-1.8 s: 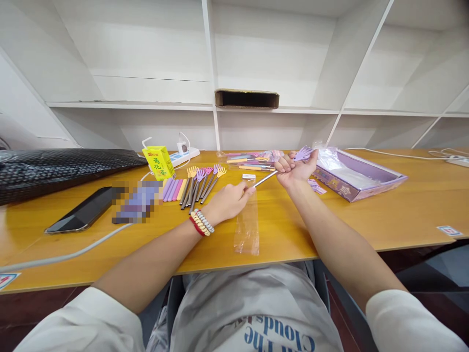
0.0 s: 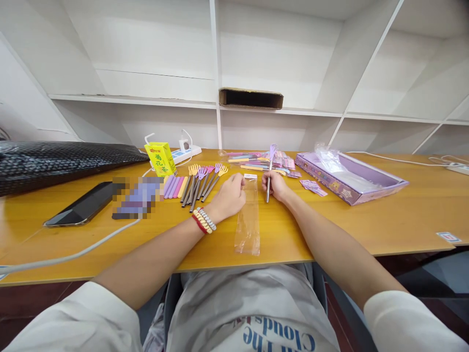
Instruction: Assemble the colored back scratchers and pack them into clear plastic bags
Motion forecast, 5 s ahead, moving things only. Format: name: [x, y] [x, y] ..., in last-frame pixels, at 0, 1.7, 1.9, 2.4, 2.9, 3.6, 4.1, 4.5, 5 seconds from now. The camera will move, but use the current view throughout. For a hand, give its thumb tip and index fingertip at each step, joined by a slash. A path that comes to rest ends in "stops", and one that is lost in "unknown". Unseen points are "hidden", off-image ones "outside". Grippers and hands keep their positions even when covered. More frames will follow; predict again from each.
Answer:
purple back scratcher with metal shaft: [270, 175] [260, 183] [259, 183] [258, 182] [257, 182] stops
right hand: [266, 174]/[267, 180] [255, 183]/[256, 188] [254, 183]/[259, 190] [254, 183]/[259, 190] [253, 184]/[260, 191] [252, 186]/[260, 192] stops

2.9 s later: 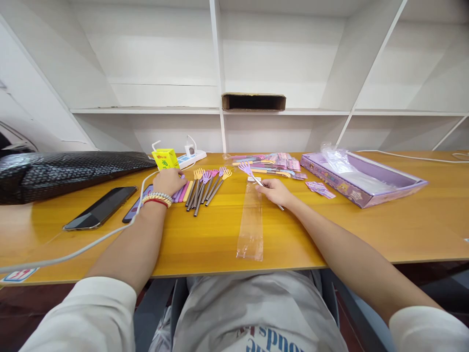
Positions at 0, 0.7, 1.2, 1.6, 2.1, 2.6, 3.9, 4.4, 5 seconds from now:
left hand: [187, 179]/[182, 176] [184, 181]/[182, 180] [184, 180]/[183, 180] [183, 181]/[182, 180] [198, 171]/[197, 171] [242, 194]/[237, 194] [239, 196]/[237, 194] [240, 197]/[237, 194] [227, 189]/[220, 186]
right hand: [257, 187]/[264, 194] [256, 188]/[264, 194] [256, 190]/[263, 196] [256, 190]/[265, 195] [256, 191]/[264, 196] [259, 190]/[256, 181] [257, 195]/[258, 197] stops

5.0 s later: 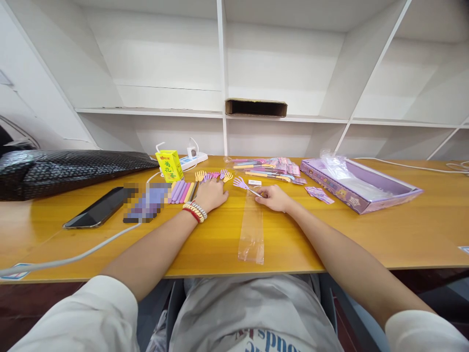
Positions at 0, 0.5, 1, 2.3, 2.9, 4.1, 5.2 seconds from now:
purple back scratcher with metal shaft: [256, 194] [256, 193] [260, 189] [266, 187] [262, 186] [218, 180] [220, 182]
left hand: [228, 191]/[221, 188] [223, 190]/[221, 190] [226, 192]/[221, 191] [252, 203]/[255, 194] [250, 202]/[244, 204] [222, 190]/[217, 190] [218, 189]/[218, 189]
right hand: [257, 199]/[256, 200] [257, 200]/[256, 200] [259, 194]/[262, 198] [258, 186]/[262, 190] [256, 188]/[258, 192] [251, 197]/[257, 203] [254, 197]/[258, 201]

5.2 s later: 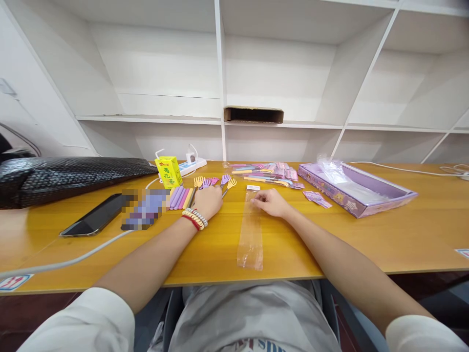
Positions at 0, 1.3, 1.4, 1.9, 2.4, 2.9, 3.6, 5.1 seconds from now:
clear plastic bag: [251, 232] [251, 232] [251, 232] [251, 232] [254, 243] [270, 250] [243, 264] [255, 265]
small paper label card: [253, 188] [253, 188] [253, 188] [253, 188] [255, 194] [252, 199] [253, 205] [255, 205]
left hand: [217, 194]/[217, 194] [246, 211]/[243, 201] [246, 211]/[243, 201] [246, 211]/[243, 201] [249, 224]/[250, 205] [250, 218]/[251, 205] [250, 217]/[252, 199] [248, 208]/[249, 205]
right hand: [253, 202]/[256, 206] [275, 191]/[281, 181] [274, 191]/[281, 181] [282, 186]/[285, 180] [258, 197]/[257, 193] [254, 208]/[253, 199] [254, 202]/[252, 201] [251, 212]/[254, 212]

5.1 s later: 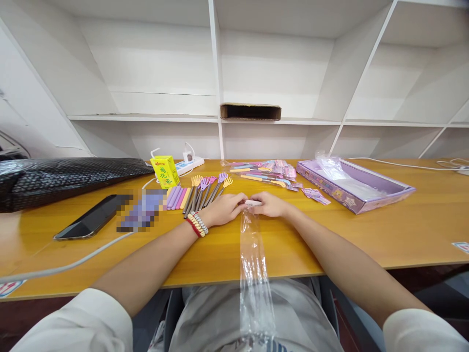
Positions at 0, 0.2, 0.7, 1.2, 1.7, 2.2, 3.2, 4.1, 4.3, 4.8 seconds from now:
left hand: [246, 207]/[248, 204] [246, 206]/[249, 204] [246, 208]/[252, 198] [245, 207]/[249, 199] [243, 207]/[247, 199] [243, 207]/[247, 201] [242, 208]/[239, 210] stops

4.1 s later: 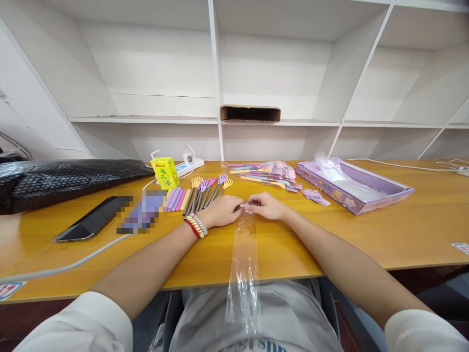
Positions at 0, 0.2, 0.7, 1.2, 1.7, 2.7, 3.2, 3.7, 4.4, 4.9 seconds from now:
clear plastic bag: [245, 263] [245, 263] [245, 263] [245, 263] [244, 262] [259, 263] [236, 264] [230, 262] [228, 266] [224, 268]
small paper label card: [247, 207] [247, 207] [247, 208] [247, 207] [246, 208] [248, 205] [247, 203] [250, 200] [253, 188] [276, 177]
left hand: [243, 209]/[239, 213] [243, 209]/[239, 213] [243, 209]/[240, 212] [242, 209]/[240, 213] [243, 209]/[239, 213] [244, 205]/[239, 209] [242, 203]/[245, 198] [243, 203]/[246, 197] [243, 208]/[245, 206] [243, 209]/[243, 208]
right hand: [245, 208]/[248, 211] [245, 208]/[248, 211] [245, 208]/[248, 211] [244, 209]/[248, 211] [244, 209]/[248, 211] [252, 202]/[246, 207] [249, 202]/[247, 198] [253, 197]/[253, 198] [260, 188]/[254, 188] [274, 178]/[272, 177]

